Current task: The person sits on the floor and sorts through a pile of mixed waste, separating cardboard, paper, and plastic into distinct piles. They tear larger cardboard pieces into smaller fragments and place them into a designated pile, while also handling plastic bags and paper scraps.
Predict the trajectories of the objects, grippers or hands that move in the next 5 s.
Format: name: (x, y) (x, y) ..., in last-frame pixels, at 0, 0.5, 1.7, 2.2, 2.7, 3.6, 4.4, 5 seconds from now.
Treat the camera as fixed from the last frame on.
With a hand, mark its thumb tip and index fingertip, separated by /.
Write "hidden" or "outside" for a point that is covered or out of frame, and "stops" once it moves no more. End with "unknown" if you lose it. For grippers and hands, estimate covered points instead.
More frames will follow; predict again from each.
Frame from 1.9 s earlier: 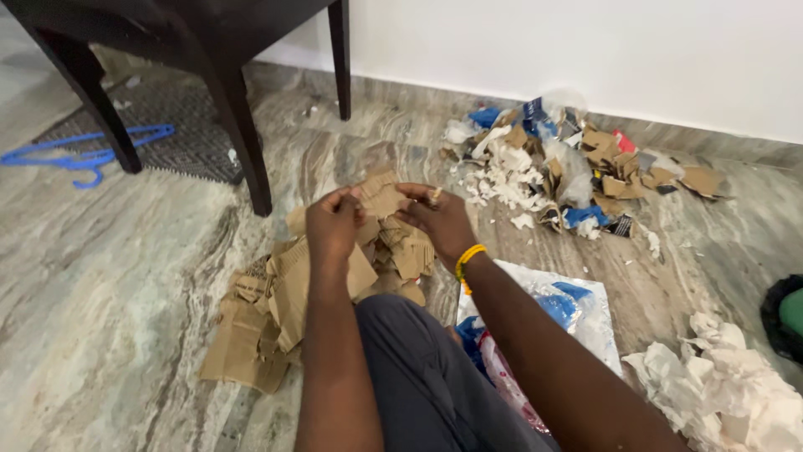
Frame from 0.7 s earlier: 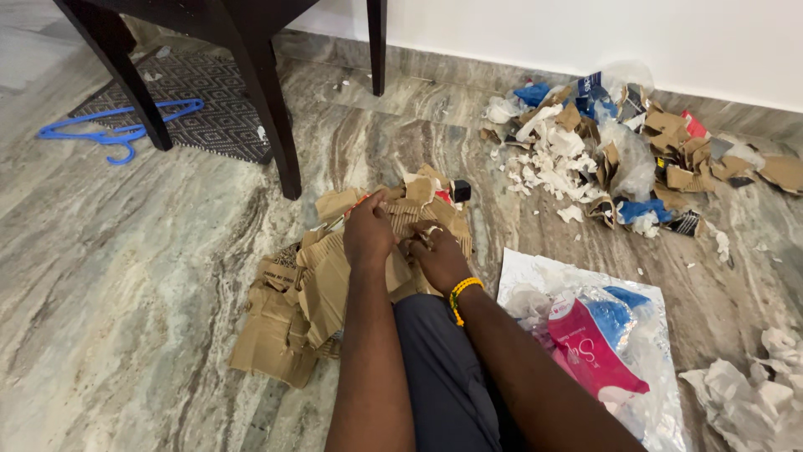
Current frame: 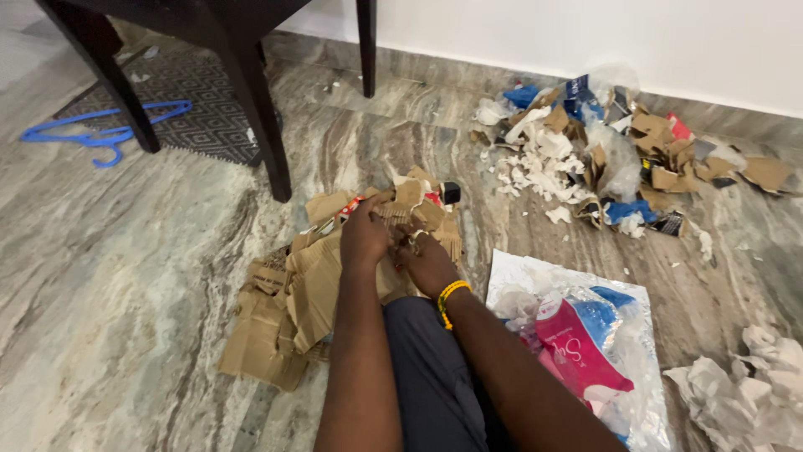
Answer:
small brown cardboard piece: hidden hidden (595, 199) (616, 196) (644, 202) (538, 196) (406, 203) (412, 211)
left hand: (374, 213)/(382, 196) (428, 193)/(433, 178) (587, 210)/(564, 204) (595, 196)/(584, 184) (629, 189)/(635, 196) (517, 199)/(525, 185) (377, 213)/(386, 194) (379, 211)/(378, 191)
right hand: (396, 249)/(401, 222) (426, 241)/(426, 207) (584, 249)/(592, 249) (626, 213)/(628, 207) (670, 218)/(670, 209) (581, 191)/(587, 191) (422, 239)/(423, 208) (407, 254)/(401, 235)

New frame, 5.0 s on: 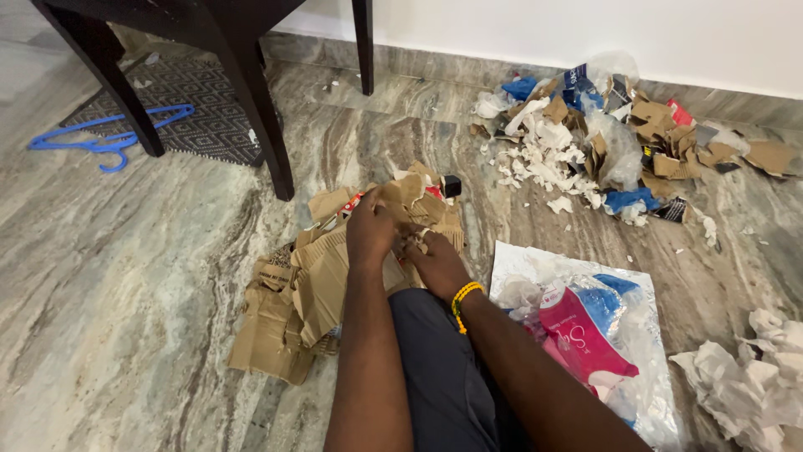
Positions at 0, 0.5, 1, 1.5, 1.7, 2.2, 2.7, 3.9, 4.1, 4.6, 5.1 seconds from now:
crumpled blue plastic scrap: (630, 198) (630, 198) (630, 198) (630, 198) (630, 198) (630, 198) (628, 201) (686, 174) (684, 185) (627, 208) (648, 259)
left hand: (379, 205)/(378, 186) (396, 204)/(395, 186) (400, 200)/(393, 185) (417, 199)/(414, 176) (478, 177)/(477, 162) (631, 205)/(634, 200) (608, 202)/(598, 195) (692, 164)/(693, 150) (694, 204)/(688, 166) (615, 211)/(618, 210) (636, 267)/(634, 252)
right hand: (406, 246)/(401, 228) (401, 251)/(400, 231) (405, 251)/(403, 223) (412, 247)/(423, 217) (429, 245)/(437, 220) (594, 236)/(599, 217) (626, 225)/(623, 213) (737, 187)/(730, 171) (734, 198)/(721, 179) (689, 241)/(692, 221) (663, 271)/(653, 256)

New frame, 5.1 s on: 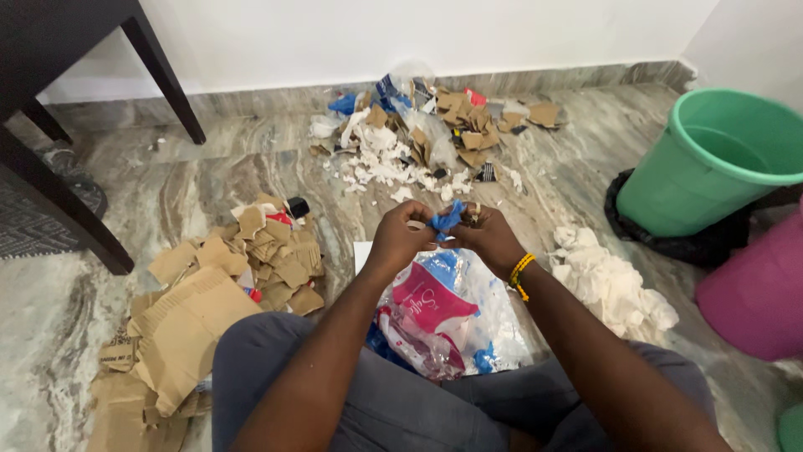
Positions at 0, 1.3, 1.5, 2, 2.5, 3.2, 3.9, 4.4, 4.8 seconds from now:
crumpled blue plastic scrap: (447, 221) (466, 291) (465, 292) (456, 294) hidden hidden hidden hidden hidden
pink and clear plastic packet: (427, 300) (434, 292) (433, 294) (442, 270) (445, 291) (436, 294) (449, 288) stops
left hand: (436, 231)/(433, 219) (436, 329)/(440, 280) (426, 305)/(434, 286) (453, 282)/(450, 272) (445, 320)/(451, 291) (443, 318)/(428, 265) (445, 293)/(431, 254) (471, 233)/(474, 215) (481, 179)/(473, 175)
right hand: (450, 227)/(442, 218) (475, 298)/(472, 291) (475, 302)/(473, 294) (466, 301)/(462, 291) (474, 278)/(475, 261) (455, 303)/(449, 280) (467, 275)/(463, 262) (475, 243)/(471, 229) (506, 192)/(507, 181)

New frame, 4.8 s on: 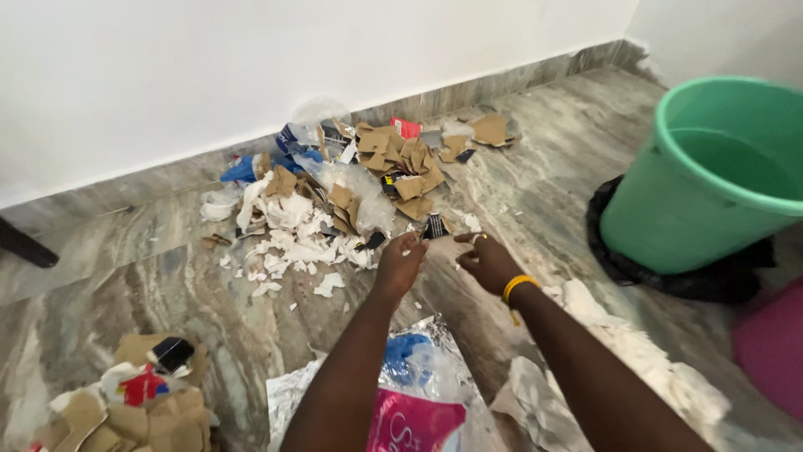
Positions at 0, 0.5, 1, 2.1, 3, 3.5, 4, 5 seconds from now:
cardboard piece with black printed side: (434, 227) (435, 223) (460, 216) (308, 316) (289, 348) (130, 414) outside outside
left hand: (424, 244)/(415, 236) (437, 234)/(416, 217) (440, 205)/(443, 207) (305, 336)/(307, 300) (275, 361)/(291, 330) (116, 429)/(135, 391) outside outside
right hand: (460, 256)/(459, 238) (446, 240)/(441, 229) (478, 221)/(476, 215) (342, 319)/(343, 296) (341, 325)/(336, 314) (165, 401)/(172, 380) outside outside

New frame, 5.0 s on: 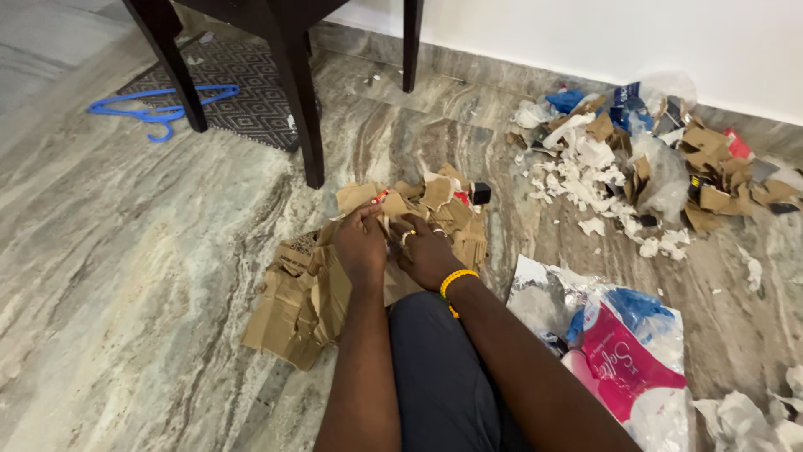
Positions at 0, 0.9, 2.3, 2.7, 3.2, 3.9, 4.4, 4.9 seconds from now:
clear plastic bag: (662, 176) (662, 176) (662, 176) (662, 176) (662, 176) (695, 164) (766, 143) (767, 140)
rectangular brown cardboard scrap: hidden hidden (643, 172) (643, 172) (643, 172) (638, 172) (591, 206) (591, 206)
left hand: (370, 218)/(378, 207) (362, 226)/(371, 220) (391, 211)/(394, 191) (528, 191)/(537, 171) (663, 215)/(660, 196) (659, 206)/(638, 180) (723, 139)/(657, 146) (731, 155)/(752, 165)
right hand: (398, 261)/(394, 225) (398, 232)/(391, 219) (402, 240)/(397, 208) (526, 219)/(524, 199) (697, 242)/(697, 227) (701, 201)/(714, 183) outside (777, 216)/(780, 209)

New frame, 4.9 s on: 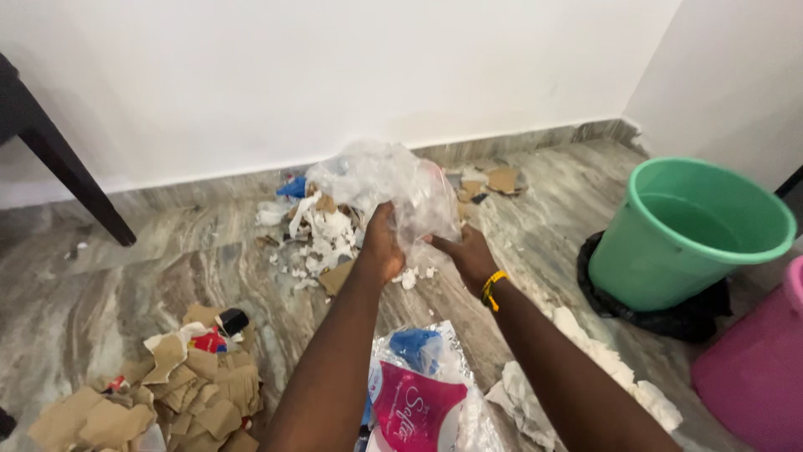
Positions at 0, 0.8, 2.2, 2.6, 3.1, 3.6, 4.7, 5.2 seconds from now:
pink and clear plastic packet: (415, 406) (415, 406) (415, 406) (415, 406) (415, 406) (415, 406) outside (408, 405)
clear plastic bag: (391, 191) (373, 244) (342, 308) (334, 295) (417, 292) (460, 341) (433, 365) hidden
left hand: (389, 204)/(409, 203) (291, 279)/(196, 253) (313, 309)/(316, 296) (310, 319)/(293, 298) (377, 361)/(364, 309) (402, 436)/(382, 347) outside/(400, 441) (392, 439)/(396, 383)
right hand: (432, 239)/(437, 230) (443, 255)/(436, 225) (355, 311)/(353, 277) (325, 339)/(359, 274) (438, 317)/(440, 283) (467, 363)/(490, 339) (449, 381)/(468, 349) (440, 388)/(431, 376)

